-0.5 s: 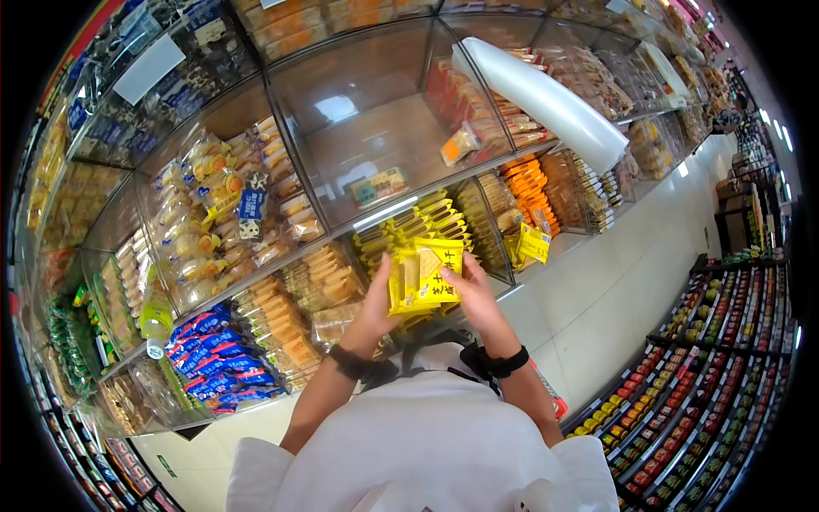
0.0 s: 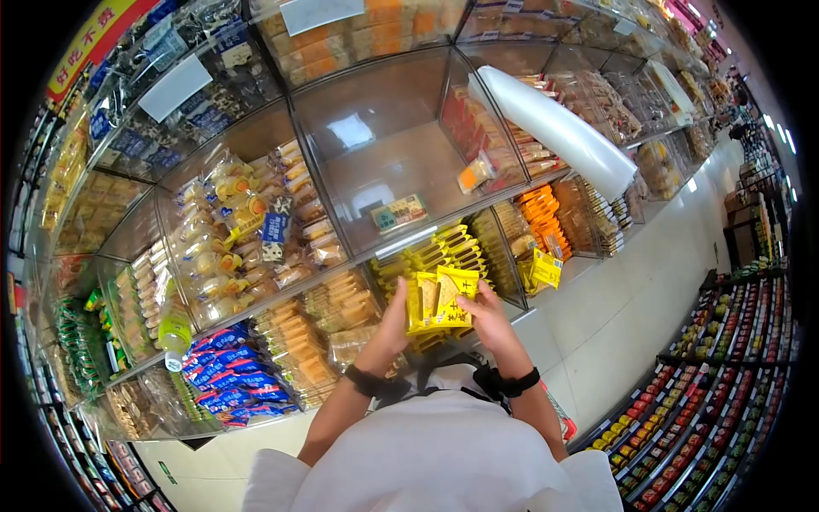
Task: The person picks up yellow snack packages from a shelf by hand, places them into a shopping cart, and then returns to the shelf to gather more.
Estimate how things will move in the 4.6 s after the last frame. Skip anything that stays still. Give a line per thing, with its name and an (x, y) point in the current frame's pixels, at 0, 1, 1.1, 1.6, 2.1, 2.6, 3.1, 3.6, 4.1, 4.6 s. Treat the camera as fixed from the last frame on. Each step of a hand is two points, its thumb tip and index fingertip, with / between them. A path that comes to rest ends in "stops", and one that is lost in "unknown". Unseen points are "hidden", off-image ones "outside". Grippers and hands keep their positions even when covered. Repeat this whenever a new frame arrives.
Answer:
bunch of yellow snack packages: (440, 300) (462, 284) (466, 287) (458, 292) (460, 288) (462, 287) (455, 289) (450, 289) (455, 296) (463, 300)
left hand: (399, 277)/(433, 278) (416, 283)/(442, 288) (427, 293)/(445, 292) (426, 312)/(434, 299) (438, 302)/(434, 283) (445, 308)/(433, 280) (449, 315)/(431, 273) (443, 313)/(427, 273) (456, 321)/(435, 280) (462, 323)/(442, 282)
right hand: (458, 298)/(457, 277) (485, 289)/(475, 270) (482, 290)/(472, 271) (475, 291)/(464, 276) (476, 292)/(472, 268) (479, 293)/(475, 268) (473, 302)/(480, 263) (470, 299)/(460, 299) (462, 309)/(460, 281) (478, 299)/(456, 279)

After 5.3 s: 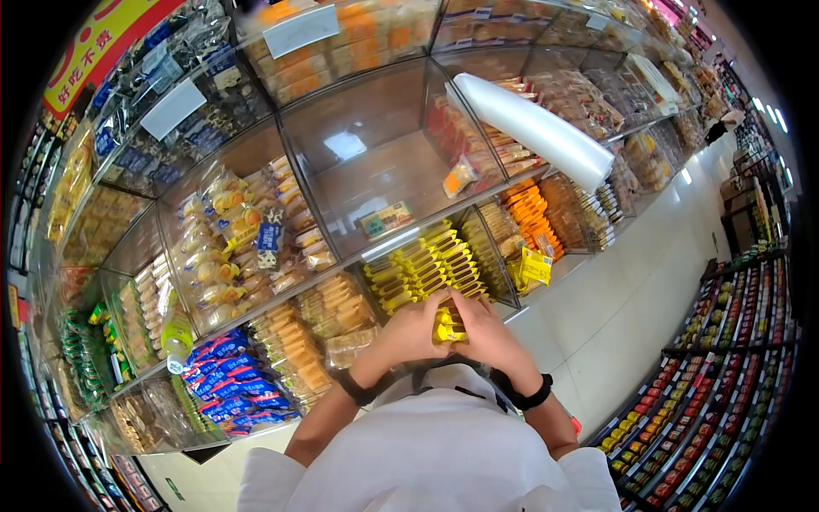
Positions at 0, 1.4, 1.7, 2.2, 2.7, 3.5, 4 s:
bunch of yellow snack packages: (448, 324) (541, 410) (536, 408) (523, 447) (511, 450) hidden hidden
left hand: (446, 342)/(446, 291) (399, 252)/(388, 229) (393, 234)/(375, 220) (389, 232)/(373, 221) (392, 234)/(371, 223) (399, 240)/(397, 234) (396, 242)/(394, 233)
right hand: (452, 349)/(454, 292) (542, 407)/(542, 398) (537, 413)/(540, 406) (519, 445)/(530, 446) (509, 453)/(516, 444) (506, 401)/(503, 410) (503, 395)/(503, 405)

